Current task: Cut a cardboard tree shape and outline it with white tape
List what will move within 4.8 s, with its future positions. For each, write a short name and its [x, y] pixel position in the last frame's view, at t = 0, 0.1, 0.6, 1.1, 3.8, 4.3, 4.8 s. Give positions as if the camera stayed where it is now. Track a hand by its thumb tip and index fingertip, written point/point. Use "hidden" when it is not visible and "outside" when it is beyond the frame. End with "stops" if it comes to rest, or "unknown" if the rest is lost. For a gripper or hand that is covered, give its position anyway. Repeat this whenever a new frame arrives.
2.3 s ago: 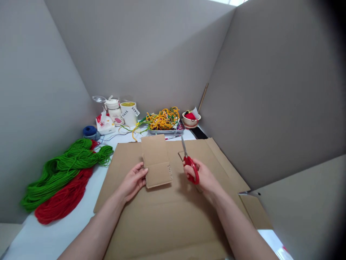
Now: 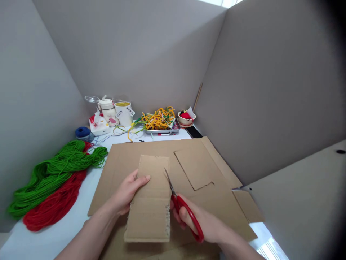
small brown cardboard piece: [151, 197] [152, 198] [155, 203] [158, 208] [166, 221] stops
red-handled scissors: [179, 203] [180, 205] [186, 209] [189, 213] [197, 226] stops
left hand: [151, 176]/[152, 168] [152, 177]/[153, 169] [156, 181]/[157, 173] [158, 183]/[159, 176] [169, 194]/[170, 187] [169, 196]/[170, 189] [170, 196]/[171, 189]

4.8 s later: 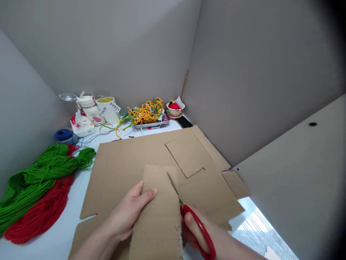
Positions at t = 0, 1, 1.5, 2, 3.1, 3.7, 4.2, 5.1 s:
small brown cardboard piece: [158, 213] [156, 218] [159, 219] [160, 219] [161, 223] [156, 218] [152, 215] [151, 220]
red-handled scissors: [187, 212] [184, 216] [185, 214] [185, 213] [183, 209] [178, 199] [177, 201] [175, 206]
left hand: [158, 188]/[161, 181] [157, 185]/[161, 184] [160, 188]/[164, 187] [161, 186]/[164, 185] [165, 190]/[169, 190] [159, 184]/[162, 184] [154, 182]/[159, 179] [156, 185]/[159, 182]
right hand: [184, 214]/[180, 230] [177, 220]/[176, 230] [178, 218]/[172, 224] [177, 215]/[178, 231] [173, 212]/[182, 229] [172, 192]/[174, 212] unknown

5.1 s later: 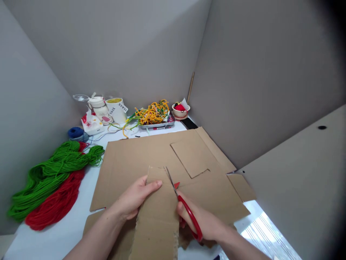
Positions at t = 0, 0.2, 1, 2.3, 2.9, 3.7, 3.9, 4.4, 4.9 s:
small brown cardboard piece: [158, 214] [159, 214] [162, 216] [158, 216] [156, 169] [138, 147] [144, 152] [147, 155] [148, 156]
red-handled scissors: [182, 202] [182, 202] [184, 204] [183, 196] [201, 155] [178, 196] [174, 198] stops
left hand: [163, 181]/[165, 180] [163, 181]/[165, 180] [166, 184]/[167, 184] [164, 184]/[167, 183] [133, 151]/[139, 150] [151, 161]/[153, 164] [155, 165]/[158, 169] [158, 168]/[160, 172] [159, 170]/[160, 174]
right hand: [177, 200]/[173, 208] [175, 200]/[175, 212] [177, 204]/[181, 226] [177, 193]/[176, 211] [186, 156]/[190, 158] [176, 196]/[170, 196] [172, 205]/[167, 204] [172, 202]/[168, 204] [172, 201]/[170, 209]

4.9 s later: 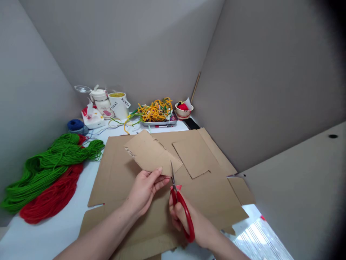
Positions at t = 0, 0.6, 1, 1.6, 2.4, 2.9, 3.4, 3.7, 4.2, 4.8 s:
small brown cardboard piece: [152, 154] [153, 154] [155, 155] [156, 156] [157, 156] [158, 157] [157, 157] [157, 157] [157, 156] [157, 159]
red-handled scissors: [177, 198] [178, 200] [179, 200] [179, 201] [179, 203] [180, 204] [180, 205] stops
left hand: [162, 168]/[163, 173] [163, 169]/[164, 173] [164, 169]/[164, 175] [165, 171]/[163, 177] [166, 171]/[164, 178] [167, 173]/[164, 180] [167, 173]/[167, 180] [168, 173]/[168, 180] [167, 172]/[168, 179] [168, 172]/[170, 169]
right hand: [175, 201]/[172, 209] [179, 205]/[175, 212] [181, 208]/[173, 213] [180, 207]/[174, 212] [178, 207]/[172, 213] [176, 206]/[173, 216] [178, 206]/[170, 216] [178, 206]/[171, 214] [176, 205]/[172, 215] [179, 204]/[172, 213]

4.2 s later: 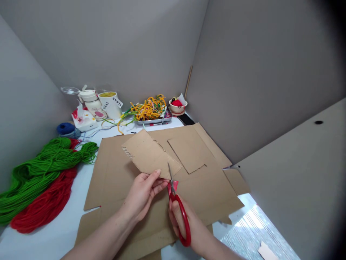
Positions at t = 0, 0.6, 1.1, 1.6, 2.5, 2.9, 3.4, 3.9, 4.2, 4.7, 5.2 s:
small brown cardboard piece: [150, 155] [151, 157] [153, 160] [152, 160] [153, 163] [153, 163] [153, 163] [151, 165] [136, 152] [148, 149] [154, 153]
red-handled scissors: [176, 200] [178, 201] [180, 201] [180, 199] [183, 198] [183, 198] [182, 198] [181, 192] [179, 177] [183, 138] [183, 130]
left hand: [161, 170]/[162, 176] [162, 169]/[164, 166] [165, 172]/[167, 170] [164, 172]/[167, 169] [164, 175]/[163, 170] [163, 174]/[164, 169] [163, 174]/[163, 170] [162, 175]/[163, 171] [147, 159]/[151, 157] [134, 155]/[143, 155] [155, 169]/[156, 161]
right hand: [171, 202]/[169, 211] [173, 201]/[168, 210] [176, 200]/[170, 209] [175, 197]/[169, 206] [177, 195]/[171, 207] [177, 195]/[172, 207] [176, 194]/[169, 208] [175, 187]/[168, 203] [177, 170]/[173, 181] [170, 143]/[177, 142] [175, 129]/[176, 134]

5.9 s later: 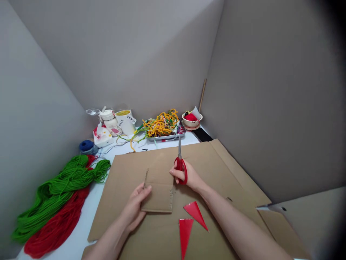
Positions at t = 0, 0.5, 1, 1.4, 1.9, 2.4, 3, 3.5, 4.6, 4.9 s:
small brown cardboard piece: [159, 185] [158, 183] [157, 192] [154, 184] [138, 176] [136, 175] [142, 179] [142, 180] [144, 180] [149, 174]
red-handled scissors: [180, 163] [181, 163] [180, 166] [183, 166] [169, 177] [169, 216] [169, 210] [169, 209] [171, 208] [174, 206]
left hand: [151, 186]/[156, 181] [153, 187]/[156, 180] [152, 186]/[155, 183] [142, 181]/[150, 180] [147, 186]/[155, 187] [143, 183]/[148, 182] [150, 187]/[154, 187] [151, 188]/[155, 189] [151, 189]/[156, 189] [137, 184]/[147, 178]
right hand: [171, 171]/[176, 167] [171, 169]/[176, 167] [171, 175]/[176, 171] [172, 172]/[179, 169] [155, 178]/[161, 181] [162, 214]/[166, 224] [162, 209]/[166, 221] [163, 210]/[167, 221] [164, 208]/[172, 221] [166, 203]/[175, 216]

